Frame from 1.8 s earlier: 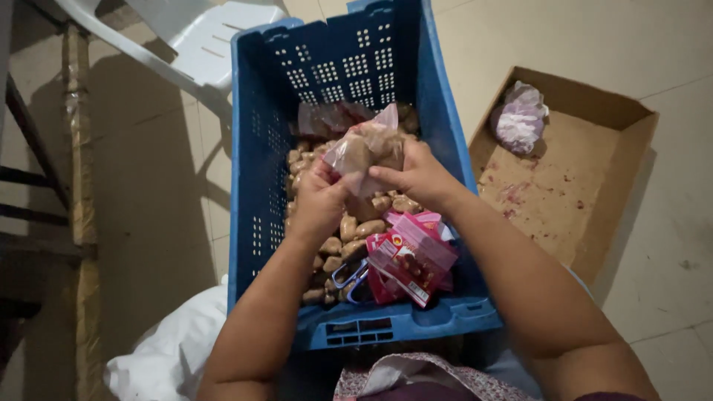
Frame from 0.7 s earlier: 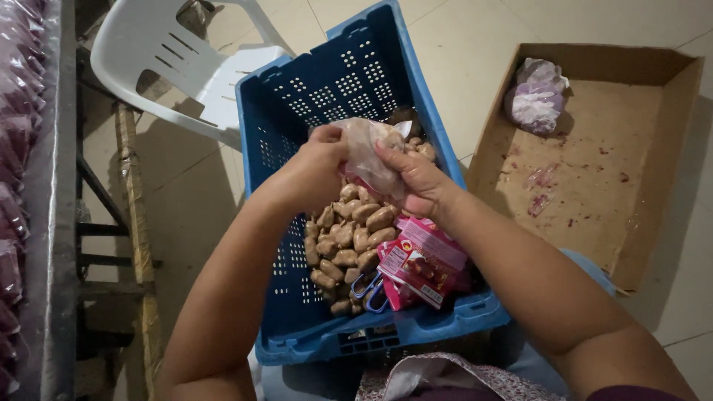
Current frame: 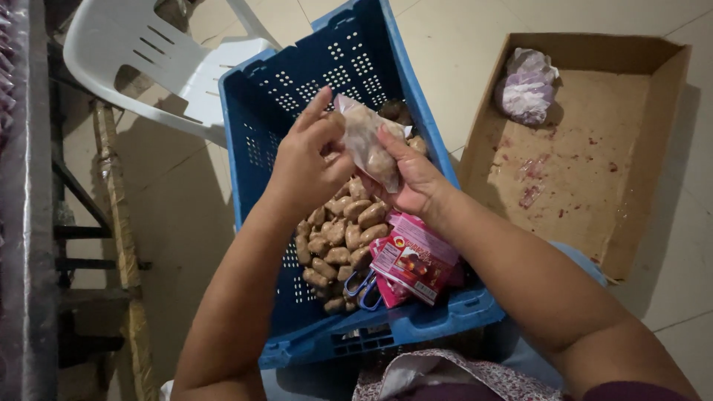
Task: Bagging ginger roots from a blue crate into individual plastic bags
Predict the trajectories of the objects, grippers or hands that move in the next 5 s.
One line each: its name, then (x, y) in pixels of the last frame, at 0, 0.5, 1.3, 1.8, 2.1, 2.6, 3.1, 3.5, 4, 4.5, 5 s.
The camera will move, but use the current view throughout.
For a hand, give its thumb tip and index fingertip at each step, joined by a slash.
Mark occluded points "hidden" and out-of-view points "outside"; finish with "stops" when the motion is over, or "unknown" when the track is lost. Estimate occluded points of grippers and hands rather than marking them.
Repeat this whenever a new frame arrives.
clear and pink plastic bag: (371, 141) (371, 137) (370, 157) (366, 155) (360, 151) (359, 142) (368, 134) (361, 138) (354, 152) (369, 146) (341, 165)
bunch of brown ginger-like pieces: (365, 145) (357, 137) (360, 158) (364, 160) (363, 153) (359, 144) (367, 136) (362, 140) (354, 155) (368, 150) (341, 168)
left hand: (345, 154)/(343, 141) (338, 148)/(334, 150) (336, 171)/(337, 180) (340, 176)/(340, 189) (329, 180)/(324, 192) (332, 173)/(318, 165) (347, 173)/(335, 168) (342, 168)/(335, 159) (326, 170)/(320, 170) (340, 174)/(330, 177) (298, 173)/(301, 161)
right hand: (376, 124)/(365, 142) (377, 122)/(364, 138) (367, 146)/(359, 155) (375, 146)/(364, 155) (363, 156)/(353, 149) (357, 162)/(356, 144) (358, 157)/(363, 142) (343, 161)/(353, 138) (370, 138)/(357, 135) (370, 161)/(363, 137) (374, 143)/(338, 137)

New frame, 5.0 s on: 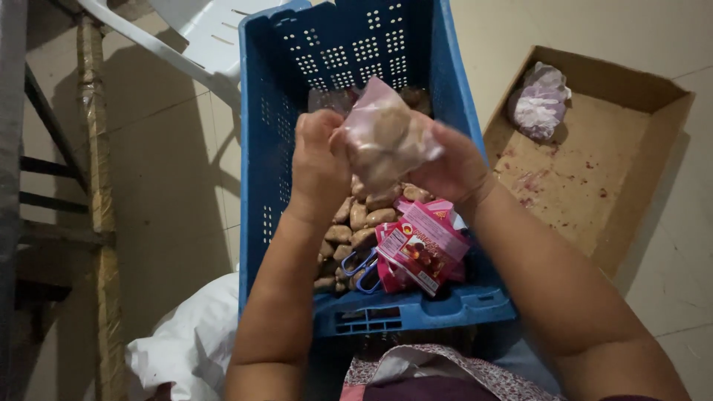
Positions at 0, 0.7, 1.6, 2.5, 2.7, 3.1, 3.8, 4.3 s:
clear and pink plastic bag: (385, 136) (388, 155) (368, 111) (426, 135) (423, 144) (357, 85) (365, 74) (387, 95)
bunch of brown ginger-like pieces: (385, 139) (389, 167) (373, 122) (429, 140) (425, 148) (360, 85) (367, 76) hidden
left hand: (339, 135)/(341, 124) (380, 144)/(372, 138) (324, 104)/(333, 108) (413, 108)/(415, 103) (404, 116)/(409, 110) (320, 61)/(325, 46) (347, 42)/(348, 57) (394, 117)/(387, 117)
right hand: (432, 118)/(385, 106) (381, 141)/(391, 135) (411, 108)/(392, 104) (463, 91)/(417, 108) (443, 96)/(414, 114) (452, 74)/(442, 77) (465, 91)/(467, 84) (452, 91)/(456, 85)

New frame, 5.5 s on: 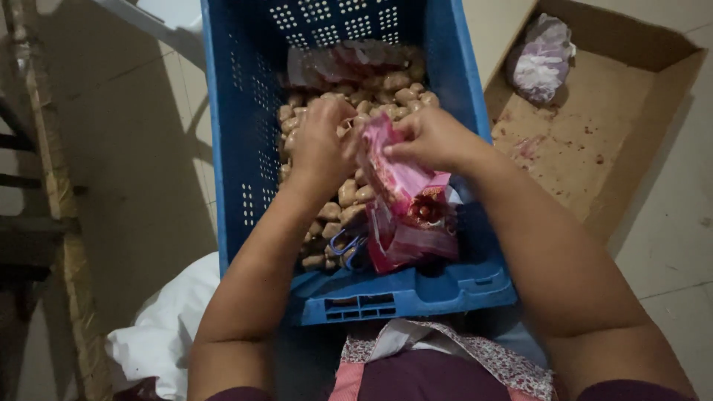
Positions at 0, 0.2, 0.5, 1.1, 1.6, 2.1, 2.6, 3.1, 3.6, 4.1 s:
clear and pink plastic bag: (396, 165) (402, 155) (388, 140) (401, 123) (407, 130) (403, 131) (405, 141) (394, 146) (395, 148) (398, 98)
bunch of brown ginger-like pieces: hidden hidden hidden (352, 175) (348, 144) (344, 125) (372, 124) (376, 148) (374, 156) (396, 110)
left hand: (362, 127)/(352, 116) (399, 148)/(381, 124) (358, 129)/(361, 129) (355, 184)/(348, 174) (334, 142)/(328, 150) (326, 121)/(324, 136) (362, 128)/(358, 144) (384, 153)/(387, 161) (379, 169)/(390, 128) (390, 156)/(390, 128)
right hand: (388, 164)/(397, 161) (379, 138)/(400, 148) (395, 100)/(400, 122) (428, 90)/(404, 82) (412, 89)/(409, 80) (406, 92)/(403, 86) (405, 87)/(400, 83) (384, 104)/(375, 107) (382, 109)/(375, 114) (361, 137)/(352, 119)

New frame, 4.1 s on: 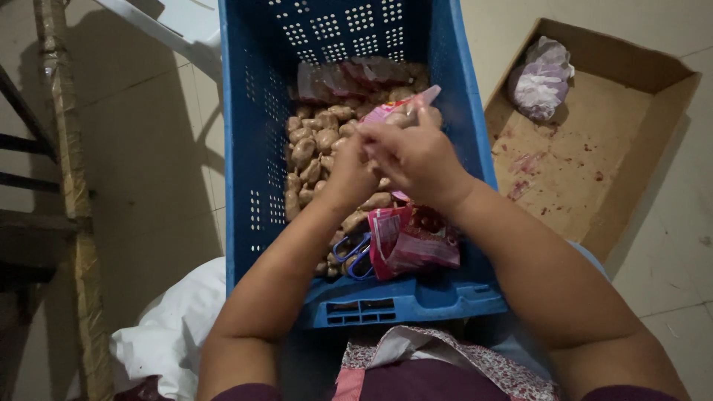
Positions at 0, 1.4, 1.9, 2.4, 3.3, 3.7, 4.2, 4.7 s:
clear and pink plastic bag: (403, 111) (414, 107) (408, 112) (416, 105) (428, 101) (442, 96) (434, 94) (411, 100)
bunch of brown ginger-like pieces: (401, 123) (412, 119) (411, 121) (417, 121) (423, 103) (431, 92) (427, 98) (407, 108)
left hand: (394, 167)/(395, 140) (384, 139)/(384, 86) (387, 147)/(394, 133) (376, 101)/(382, 107) (384, 112)/(371, 135) (408, 117)/(402, 141) (394, 115)/(385, 92) (377, 114)/(377, 109)
right hand: (367, 147)/(359, 130) (412, 88)/(395, 93) (416, 89)/(396, 94) (429, 80)/(400, 85) (453, 72)/(413, 75) (461, 80)/(429, 66) (455, 81)/(418, 67) (425, 89)/(411, 77)

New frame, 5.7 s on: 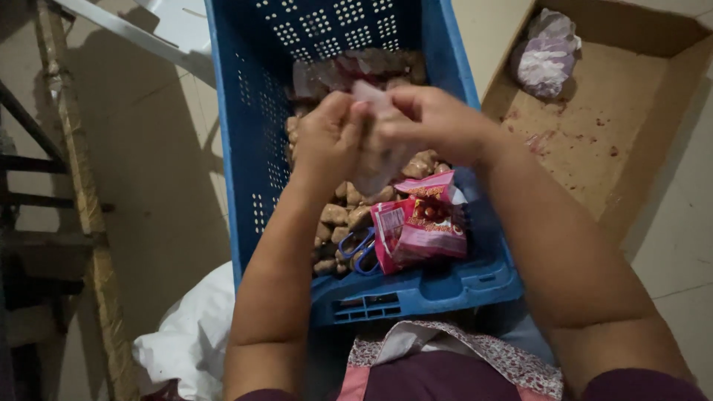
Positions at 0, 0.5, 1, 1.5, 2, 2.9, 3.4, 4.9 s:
clear and pink plastic bag: (378, 136) (382, 115) (399, 102) (378, 73) (397, 83) (379, 113) (373, 128) (400, 117)
bunch of brown ginger-like pieces: (375, 150) (385, 129) (398, 111) (391, 84) (400, 95) (385, 119) (382, 133) (407, 120)
left hand: (360, 105)/(356, 124) (369, 112)/(355, 86) (397, 126)/(379, 93) (360, 94)/(340, 79) (345, 78)/(324, 59) (371, 124)/(360, 111) (382, 144)/(369, 117) (389, 93)/(377, 113)
right hand: (379, 134)/(369, 123) (389, 104)/(393, 94) (433, 58)/(425, 78) (472, 47)/(409, 45) (448, 71)/(401, 71) (423, 77)/(381, 88) (404, 87)/(370, 98) (427, 73)/(422, 86)

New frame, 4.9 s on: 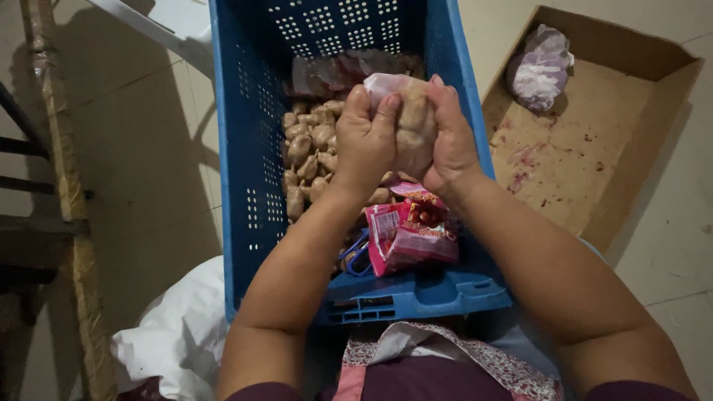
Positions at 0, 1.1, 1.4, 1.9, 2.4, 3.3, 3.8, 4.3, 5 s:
clear and pink plastic bag: (403, 123) (384, 38) (395, 64) hidden hidden hidden hidden hidden hidden
clear and pink plastic bag: hidden (389, 223) (389, 223) (387, 223) (390, 135) (373, 128) (353, 128) (355, 139) (356, 136)
bunch of brown ginger-like pieces: (410, 126) (388, 41) hidden hidden hidden hidden hidden hidden hidden
left hand: (393, 98)/(380, 117) (362, 6)/(368, 13) (376, 71)/(368, 62) (422, 223)/(419, 193) (373, 132)/(378, 126) (355, 130)/(369, 120) (349, 147)/(351, 139) (385, 140)/(357, 113) (374, 128)/(369, 131)
right hand: (432, 80)/(427, 93) (493, 56)/(509, 40) (485, 59)/(496, 44) (437, 69)/(438, 63) (411, 82)/(411, 76) (382, 119)/(384, 95) (378, 137)/(365, 101) (391, 158)/(383, 157) (383, 114)/(388, 126)

